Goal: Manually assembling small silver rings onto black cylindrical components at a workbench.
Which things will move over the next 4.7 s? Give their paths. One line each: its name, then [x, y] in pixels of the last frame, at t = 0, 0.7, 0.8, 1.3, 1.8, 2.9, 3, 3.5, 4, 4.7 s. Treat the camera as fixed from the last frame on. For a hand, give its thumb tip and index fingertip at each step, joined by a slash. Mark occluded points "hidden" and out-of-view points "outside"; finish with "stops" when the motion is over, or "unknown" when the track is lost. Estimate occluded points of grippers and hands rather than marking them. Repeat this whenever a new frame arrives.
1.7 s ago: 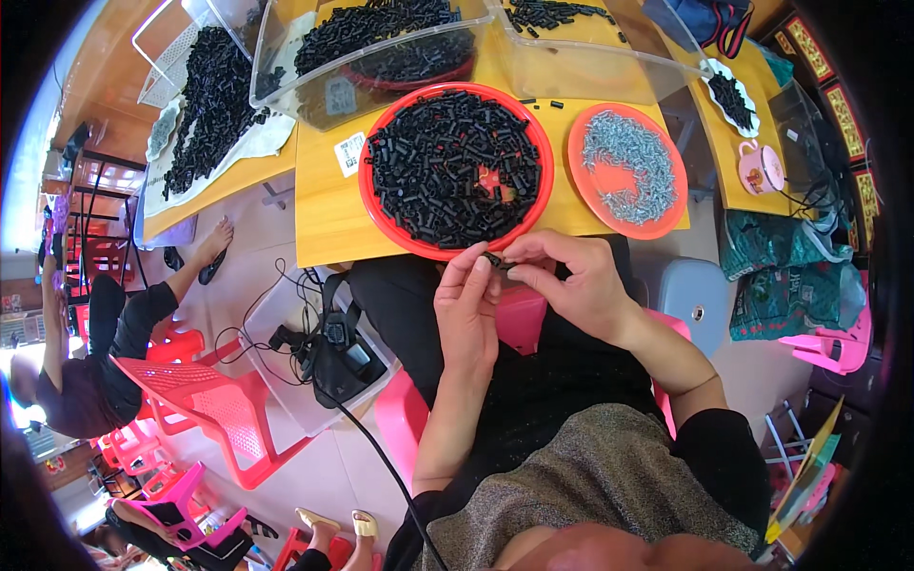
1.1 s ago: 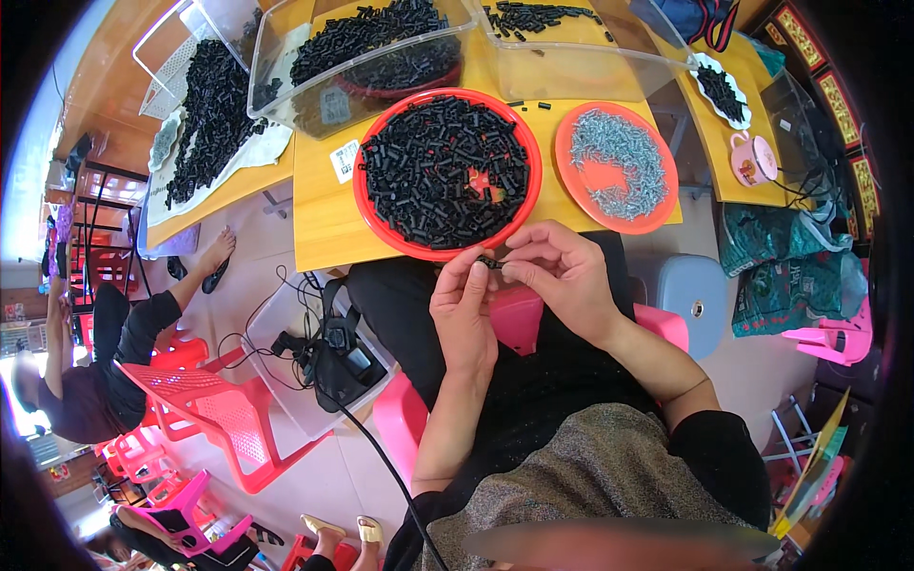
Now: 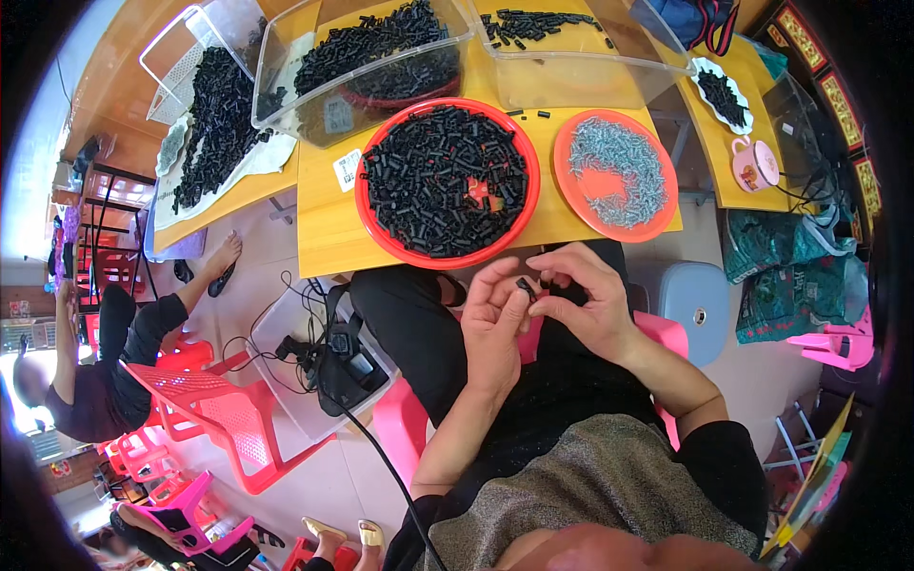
black cylindrical component: [526, 288] [542, 294] [545, 299] [552, 319] [552, 325] hidden hidden hidden hidden hidden
left hand: [522, 291]/[509, 266] [529, 291]/[547, 297] [535, 296]/[552, 303] [545, 315]/[556, 328] [544, 312]/[562, 313] [500, 273]/[522, 290] [498, 273]/[520, 289] [500, 273]/[517, 285] [524, 281]/[522, 258] [501, 273]/[509, 258]
right hand: [540, 302]/[539, 266] [551, 309]/[545, 278] [559, 310]/[560, 284] [561, 329]/[574, 298] [552, 333]/[564, 304] [488, 171]/[491, 170] [485, 172]/[490, 169] [476, 174]/[481, 168] [532, 269]/[525, 275] [613, 192]/[613, 189]

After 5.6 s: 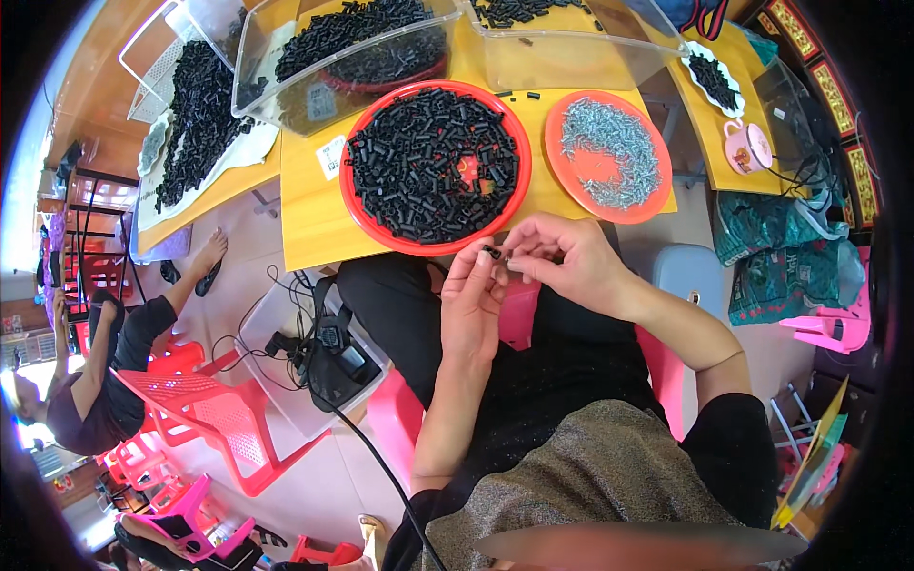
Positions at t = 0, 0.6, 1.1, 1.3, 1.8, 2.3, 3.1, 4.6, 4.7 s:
black cylindrical component: [491, 253] [493, 256] [468, 249] [464, 248] [459, 247] [461, 248] [462, 248] [469, 254] [470, 254]
small black cylindrical cap: hidden hidden hidden hidden [472, 155] [478, 145] [472, 143] [483, 259] [483, 259]
left hand: [482, 256]/[487, 240] [483, 258]/[489, 242] [453, 254]/[463, 237] [450, 252]/[461, 237] [444, 254]/[453, 235] [445, 254]/[454, 235] [445, 254]/[456, 235] [461, 258]/[469, 242] [462, 259]/[468, 242]
right hand: [522, 262]/[516, 249] [509, 262]/[507, 237] [481, 148]/[484, 146] [481, 147]/[486, 142] [483, 160]/[481, 153] [481, 137]/[481, 138] [482, 141]/[465, 138] [501, 260]/[491, 253] [501, 261]/[491, 253]

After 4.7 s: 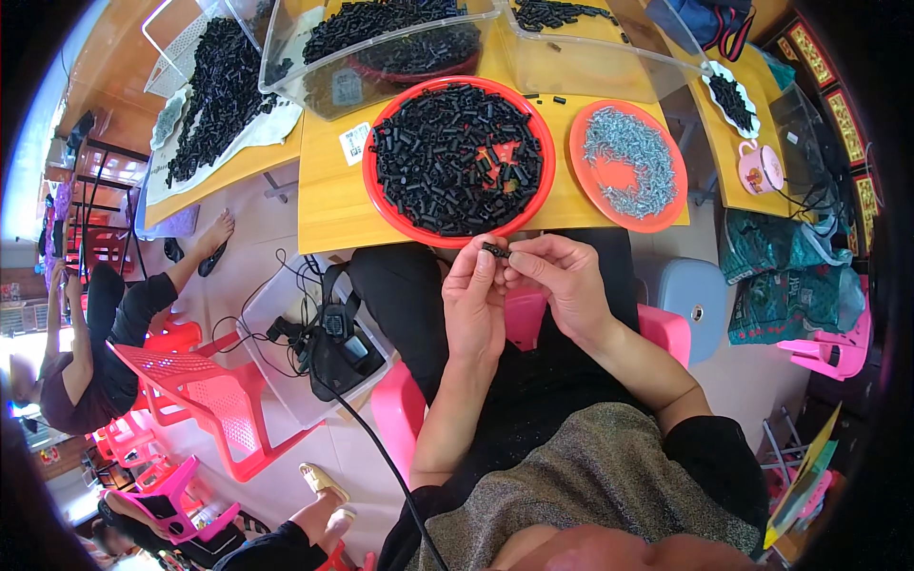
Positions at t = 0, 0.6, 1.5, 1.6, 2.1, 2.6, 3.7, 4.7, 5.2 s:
black cylindrical component: [491, 248] [500, 253] [539, 273] [542, 277] [550, 292] [551, 297] hidden hidden hidden
left hand: [483, 253]/[491, 237] [496, 257]/[498, 238] [537, 276]/[517, 238] [540, 278]/[520, 240] [546, 294]/[536, 249] [546, 290]/[537, 247] [522, 262]/[521, 233] [508, 256]/[515, 237] [504, 256]/[509, 233]
right hand: [522, 257]/[513, 250] [521, 264]/[531, 257] [555, 288]/[548, 249] [558, 290]/[554, 253] [564, 308]/[566, 277] [562, 306]/[559, 279] [569, 36]/[585, 31] [574, 246]/[573, 234] [612, 165]/[613, 159]

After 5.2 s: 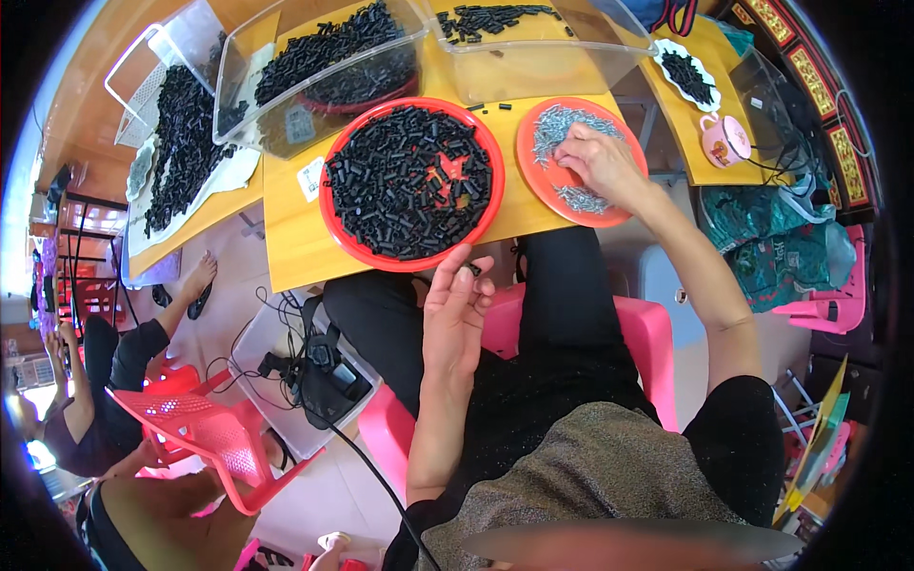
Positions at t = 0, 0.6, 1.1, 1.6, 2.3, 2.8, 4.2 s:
black cylindrical component: [473, 268] [474, 268] [469, 268] [476, 270] [446, 264] [445, 263] hidden
left hand: [463, 271]/[467, 248] [466, 272]/[468, 253] [461, 274]/[461, 253] [467, 275]/[471, 254] [436, 266]/[437, 238] [433, 266]/[436, 239] unknown
right hand: [567, 163]/[567, 157] [498, 272]/[493, 253] [492, 280]/[499, 257] [491, 273]/[502, 253] [445, 152]/[438, 152] [435, 123]/[434, 122] [473, 147]/[477, 142]

